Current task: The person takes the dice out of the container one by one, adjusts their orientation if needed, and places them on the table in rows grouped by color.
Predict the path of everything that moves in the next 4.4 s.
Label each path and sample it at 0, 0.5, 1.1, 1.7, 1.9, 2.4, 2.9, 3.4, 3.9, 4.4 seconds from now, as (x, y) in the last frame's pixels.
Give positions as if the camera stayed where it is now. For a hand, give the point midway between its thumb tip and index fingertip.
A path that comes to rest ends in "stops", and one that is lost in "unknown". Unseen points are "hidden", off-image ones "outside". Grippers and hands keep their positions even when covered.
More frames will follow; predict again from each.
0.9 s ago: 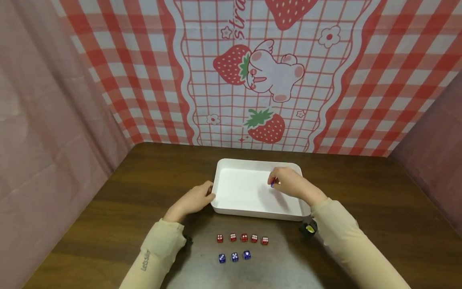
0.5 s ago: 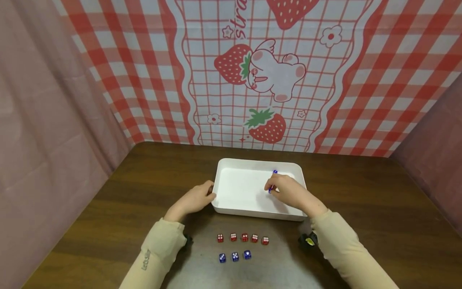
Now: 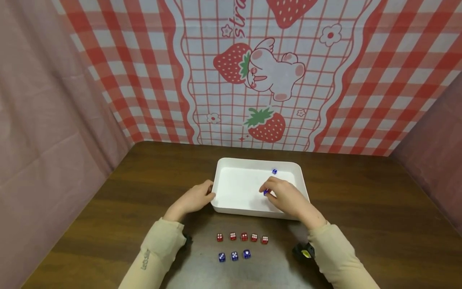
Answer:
blue die: (266, 193) (265, 195) (261, 205) (259, 229) (258, 237) (256, 252) stops
right hand: (267, 192) (267, 195) (263, 204) (260, 228) (260, 237) (259, 252) (261, 253) (260, 239) (266, 217) (277, 192)

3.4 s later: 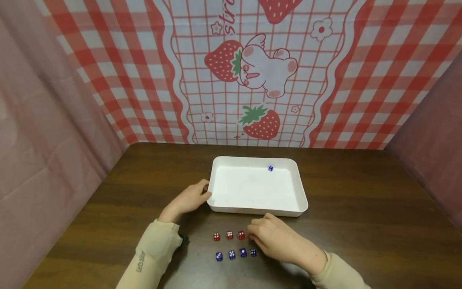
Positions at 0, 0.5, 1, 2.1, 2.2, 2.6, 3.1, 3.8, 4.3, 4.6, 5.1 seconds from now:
blue die: (271, 169) (271, 169) (271, 169) (271, 169) (271, 169) (271, 169) (270, 169) (271, 171) (274, 173) (276, 176) (276, 182)
right hand: (255, 237) (261, 215) (272, 189) (278, 177) (279, 175) (282, 171) (273, 170) (273, 172) (276, 174) (277, 176) (279, 183)

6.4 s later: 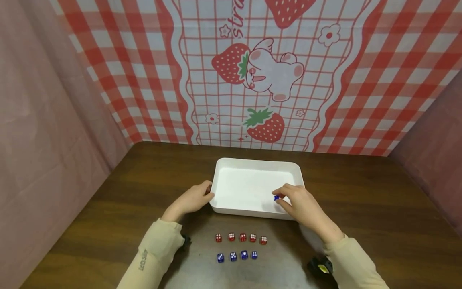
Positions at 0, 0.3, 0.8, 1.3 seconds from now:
blue die: (276, 197) (273, 207) (272, 218) (267, 249)
right hand: (278, 197) (275, 206) (273, 218) (269, 248)

